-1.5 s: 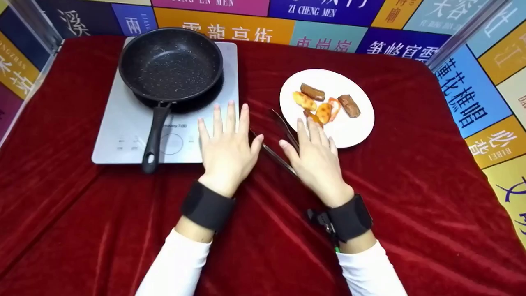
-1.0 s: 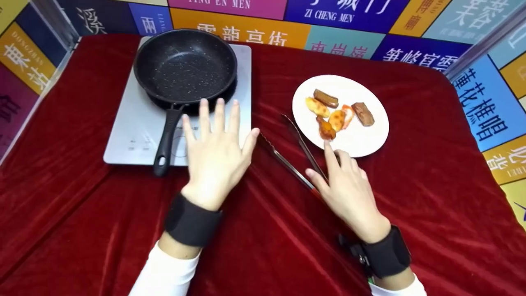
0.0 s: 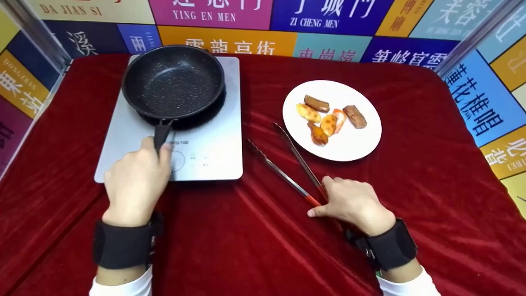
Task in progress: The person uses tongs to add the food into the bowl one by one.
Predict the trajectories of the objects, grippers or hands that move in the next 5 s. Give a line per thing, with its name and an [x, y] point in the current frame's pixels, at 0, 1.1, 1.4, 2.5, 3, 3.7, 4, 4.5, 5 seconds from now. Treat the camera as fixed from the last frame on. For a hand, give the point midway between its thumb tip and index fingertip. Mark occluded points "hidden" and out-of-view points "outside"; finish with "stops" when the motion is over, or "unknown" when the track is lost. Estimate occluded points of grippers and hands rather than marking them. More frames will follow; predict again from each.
metal tongs with red handles: [301, 179] [307, 161] [308, 159] [373, 125] [389, 132] [401, 142] [399, 144] [391, 142] [382, 137]
left hand: [168, 146] [169, 144] [172, 137] [169, 155] [169, 167] stops
right hand: [323, 201] [332, 171] [330, 169] [390, 146] [409, 154] [419, 159] [419, 160] [409, 153] [398, 153]

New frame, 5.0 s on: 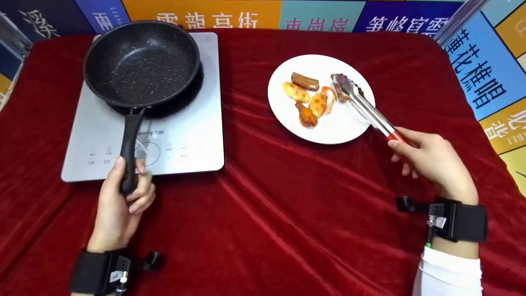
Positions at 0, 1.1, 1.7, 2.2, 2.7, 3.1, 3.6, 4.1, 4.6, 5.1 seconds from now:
metal tongs with red handles: [374, 118] [372, 121] [357, 114] [326, 114] [304, 111] [279, 103] [241, 93] [217, 93] [216, 93] [223, 91]
reddish-brown pork rib piece: [340, 88] [334, 79] [318, 68] [283, 65] [259, 61] [229, 52] [184, 36] [162, 36] [163, 42] [171, 43]
right hand: [392, 133] [389, 137] [374, 131] [345, 131] [324, 129] [298, 122] [260, 111] [237, 110] [235, 109] [243, 105]

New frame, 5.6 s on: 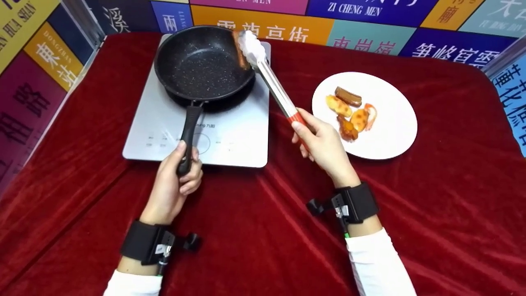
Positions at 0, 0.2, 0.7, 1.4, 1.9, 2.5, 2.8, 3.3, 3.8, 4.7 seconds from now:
metal tongs with red handles: [281, 96] [283, 97] [277, 96] [286, 88] [311, 94] [333, 111] [344, 111] [372, 107] [382, 122] [381, 132]
reddish-brown pork rib piece: [241, 50] [239, 56] [192, 74] stops
right hand: [299, 111] [300, 112] [299, 113] [311, 110] [335, 118] [357, 133] [367, 132] [396, 129] [403, 139] [403, 148]

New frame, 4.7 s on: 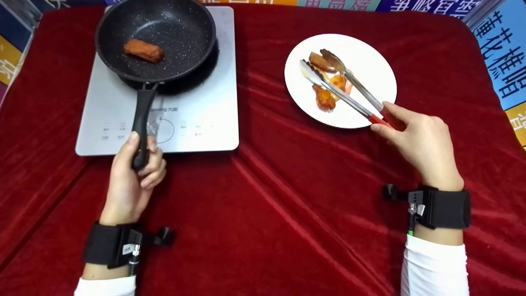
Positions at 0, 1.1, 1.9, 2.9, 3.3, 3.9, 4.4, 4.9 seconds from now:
metal tongs with red handles: [358, 99] [355, 104] [347, 102] [346, 106] [343, 103] [343, 98] [338, 95] [326, 94]
yellow grilled chicken wing: [311, 73] [313, 75] [311, 71] [310, 77] [308, 70] [307, 65] [300, 60] [290, 56]
right hand: [381, 113] [378, 117] [365, 116] [359, 119] [359, 116] [358, 114] [355, 112] [344, 111]

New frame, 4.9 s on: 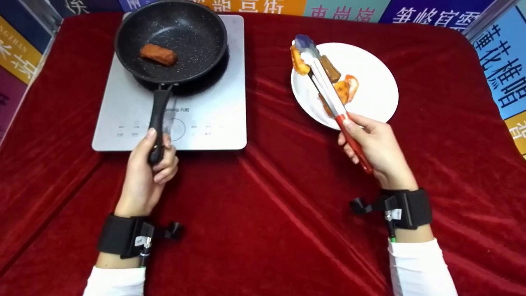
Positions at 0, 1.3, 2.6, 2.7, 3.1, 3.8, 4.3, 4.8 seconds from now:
metal tongs with red handles: [330, 99] [266, 89] [193, 87] [193, 88] [194, 90] [193, 89] [184, 92] [186, 93]
yellow grilled chicken wing: [298, 61] [225, 43] [151, 55] [150, 60] [148, 66] [150, 65] [164, 65] [164, 65]
right hand: [348, 115] [284, 106] [216, 102] [216, 103] [217, 106] [214, 102] [211, 104] [213, 108]

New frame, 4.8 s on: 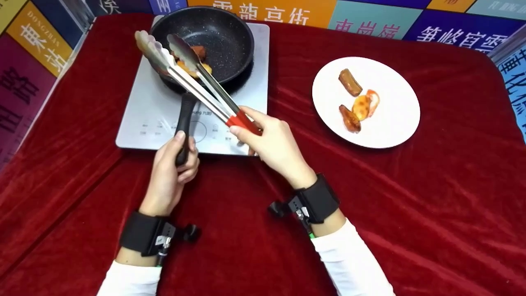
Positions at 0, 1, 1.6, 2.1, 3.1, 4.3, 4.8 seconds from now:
metal tongs with red handles: [214, 98] [229, 101] [264, 95] [310, 100] [390, 95] [401, 117] [392, 134]
right hand: [238, 115] [254, 118] [291, 118] [335, 122] [410, 119] [422, 135] [413, 151]

